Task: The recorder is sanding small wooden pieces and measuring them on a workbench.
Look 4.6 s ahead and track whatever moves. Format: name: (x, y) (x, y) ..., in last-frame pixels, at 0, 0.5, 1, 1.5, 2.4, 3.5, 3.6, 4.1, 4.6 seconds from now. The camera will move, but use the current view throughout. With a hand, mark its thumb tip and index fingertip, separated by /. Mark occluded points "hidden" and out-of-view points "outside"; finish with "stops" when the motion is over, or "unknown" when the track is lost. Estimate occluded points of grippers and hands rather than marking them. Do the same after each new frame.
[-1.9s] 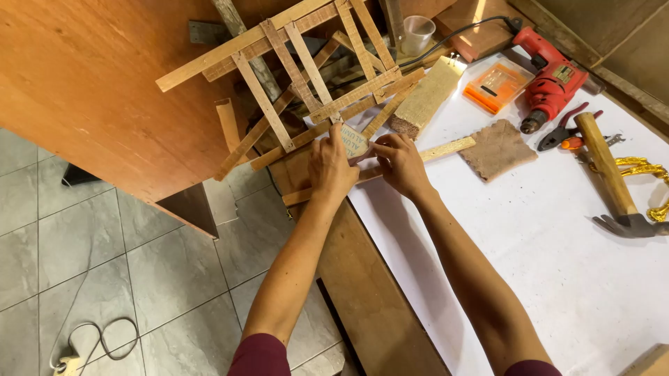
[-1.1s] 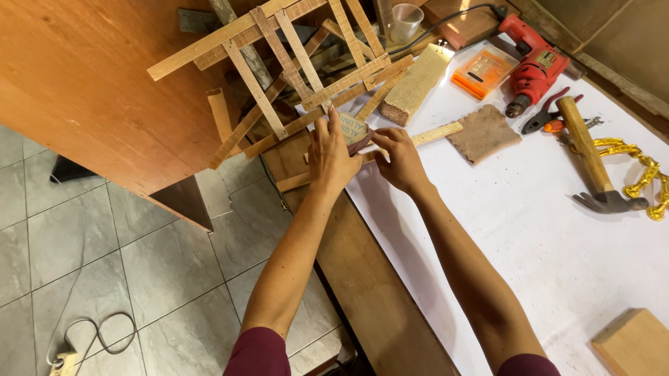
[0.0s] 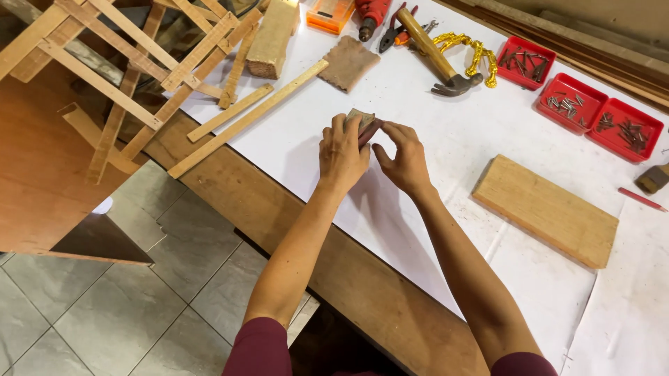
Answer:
folded sandpaper: (363, 125) (400, 88) (404, 70) (400, 78) (399, 95) hidden hidden hidden hidden
left hand: (365, 149)/(360, 117) (391, 116)/(395, 86) (398, 98)/(402, 68) (397, 102)/(399, 76) (472, 139)/(480, 117) outside outside outside outside
right hand: (376, 148)/(380, 124) (398, 113)/(418, 79) (407, 94)/(418, 65) (406, 99)/(414, 75) (474, 152)/(489, 123) outside outside outside outside

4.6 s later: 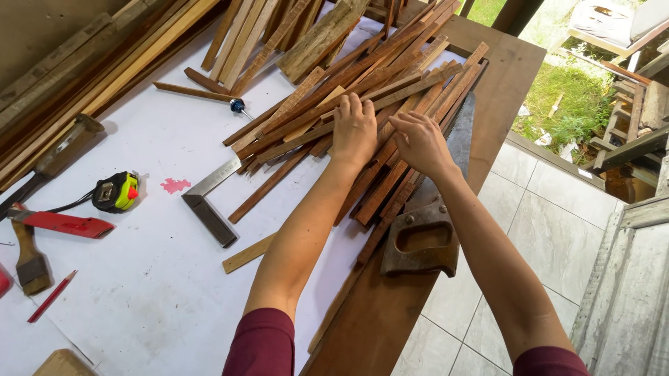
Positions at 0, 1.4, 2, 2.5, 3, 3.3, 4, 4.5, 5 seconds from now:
short brown wooden strip: (385, 91) (367, 117) (372, 115) (363, 117) (319, 126) (320, 127) (262, 159) (171, 255) outside
long dark wooden strip: (329, 96) (317, 114) (325, 104) (322, 100) (349, 78) stops
left hand: (365, 120)/(364, 98) (316, 140)/(317, 131) (331, 129)/(327, 130) (303, 122)/(305, 121) (299, 132)/(287, 109) (298, 135)/(292, 117) (263, 169)/(255, 151) (179, 246)/(167, 231) (87, 362)/(68, 356)
right hand: (398, 132)/(390, 117) (379, 133)/(361, 127) (383, 139)/(370, 128) (372, 141)/(361, 124) (356, 127)/(356, 116) (339, 135)/(332, 106) (272, 158)/(259, 144) (191, 238)/(170, 226) (100, 346)/(66, 350)

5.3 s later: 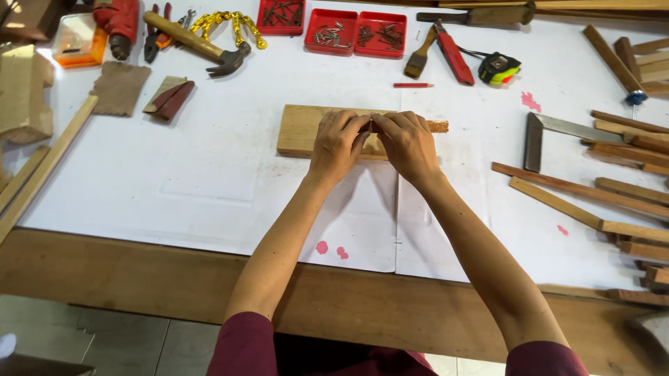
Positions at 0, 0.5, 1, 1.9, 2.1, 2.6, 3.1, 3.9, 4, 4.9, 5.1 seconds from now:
folded sandpaper: (169, 99) (169, 99) (169, 99) (170, 85) (162, 77) (176, 96) (222, 104) (257, 111) (241, 103) (293, 113) (277, 112)
short brown wooden strip: (389, 125) (304, 130) (228, 132) (195, 97) (197, 97) (221, 105) (268, 111) (285, 115) (289, 117) (330, 120) (334, 121)
left hand: (367, 133)/(368, 120) (285, 145)/(282, 129) (213, 146)/(206, 130) (178, 104)/(163, 95) (170, 96)/(150, 86) (197, 110)/(178, 94) (241, 121)/(232, 111) (272, 130)/(268, 125) (257, 121)/(250, 122) (309, 131)/(303, 128) (294, 125)/(286, 123)
right hand: (379, 133)/(374, 115) (299, 141)/(285, 125) (227, 142)/(208, 128) (190, 110)/(173, 102) (190, 109)/(174, 100) (207, 111)/(199, 96) (255, 119)/(251, 102) (279, 124)/(278, 104) (281, 126)/(280, 108) (320, 128)/(320, 111) (325, 129)/(327, 113)

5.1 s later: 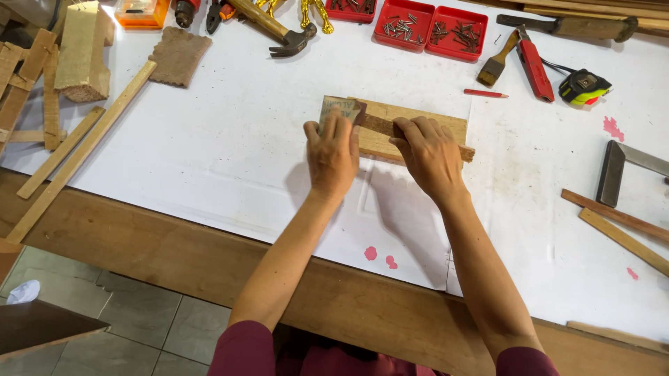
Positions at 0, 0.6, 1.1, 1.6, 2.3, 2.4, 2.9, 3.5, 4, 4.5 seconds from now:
folded sandpaper: (342, 113) (357, 122) (358, 120) (351, 137) (269, 142) (270, 144) (220, 138) (184, 137) (172, 137) (170, 137)
short brown wooden strip: (406, 133) (415, 138) (411, 137) (382, 147) (322, 153) (313, 153) (268, 143) (236, 136) (221, 135) (221, 134)
left hand: (357, 129)/(348, 127) (371, 141)/(369, 116) (369, 138)/(364, 113) (365, 154)/(364, 134) (288, 156)/(279, 137) (291, 159)/(281, 138) (242, 152)/(231, 131) (207, 149)/(189, 129) (193, 148)/(173, 127) (195, 147)/(176, 128)
right hand: (393, 140)/(399, 123) (400, 143)/(409, 124) (403, 142)/(408, 128) (373, 156)/(381, 140) (320, 162)/(323, 147) (308, 159)/(308, 144) (265, 151)/(263, 134) (239, 143)/(235, 127) (226, 143)/(224, 130) (225, 142)/(224, 129)

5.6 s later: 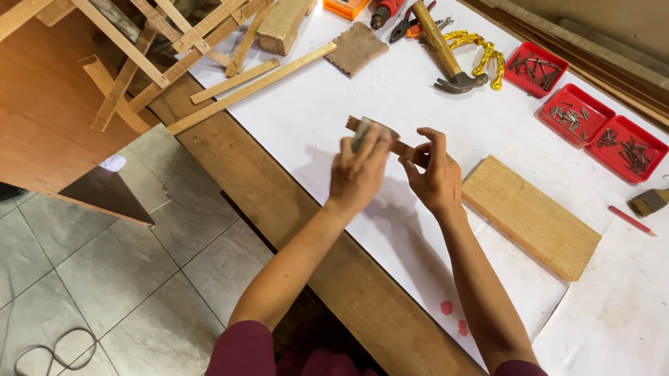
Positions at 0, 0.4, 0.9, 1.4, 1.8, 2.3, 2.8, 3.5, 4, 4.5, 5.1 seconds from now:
folded sandpaper: (374, 136) (393, 152) (389, 189) (399, 165) (404, 162) (413, 169) (453, 172) (494, 186) (520, 203) (545, 228) (596, 252)
short brown wooden strip: (402, 149) (405, 156) (417, 157) (417, 143) (416, 143) (425, 150) (439, 154) (490, 164) (523, 183) (561, 210) (586, 223)
left hand: (385, 155)/(386, 134) (406, 167)/(402, 154) (386, 155)/(388, 139) (382, 154)/(387, 147) (380, 156)/(387, 144) (393, 155)/(397, 152) (402, 155)/(408, 152) (455, 160)/(460, 157) (486, 174)/(488, 175) (520, 198)/(524, 195) (543, 209)/(547, 204)
right hand: (404, 160)/(423, 132) (412, 166)/(404, 142) (403, 176)/(395, 142) (398, 169)/(392, 137) (407, 162)/(403, 133) (412, 166)/(410, 140) (453, 174)/(457, 143) (497, 188)/(509, 158) (528, 206)/(545, 177) (554, 224)/(566, 200) (597, 247)/(624, 227)

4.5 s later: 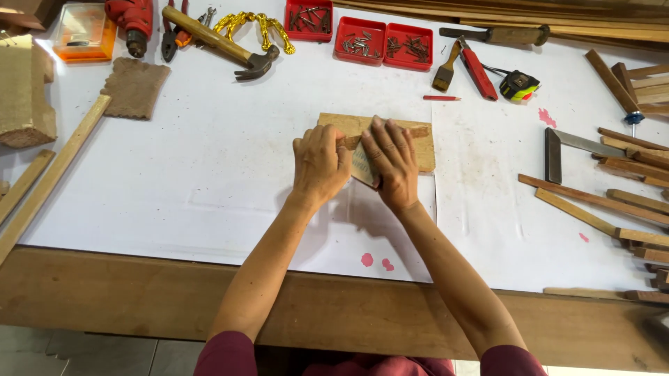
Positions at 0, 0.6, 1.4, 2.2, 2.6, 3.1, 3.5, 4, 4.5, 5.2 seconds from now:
folded sandpaper: (368, 160) (411, 154) (462, 165) (548, 190) (584, 205) (626, 214) (630, 225) outside (629, 233) (618, 217)
short brown wooden strip: (371, 139) (394, 137) (472, 149) (537, 165) (581, 181) (644, 189) (660, 208) outside outside (627, 190)
left hand: (340, 147)/(341, 143) (363, 145)/(363, 139) (444, 150)/(444, 148) (502, 162)/(500, 156) (539, 173)/(539, 164) (596, 176)/(612, 170) (624, 201)/(646, 189) (630, 201)/(653, 189) (629, 204)/(654, 200) (594, 186)/(610, 173)
right hand: (372, 153)/(366, 131) (410, 150)/(414, 126) (464, 160)/(465, 138) (553, 183)/(566, 163) (598, 202)/(611, 180) (639, 210)/(657, 193) (653, 226)/(663, 206) outside (650, 231)/(657, 210) (631, 210)/(642, 191)

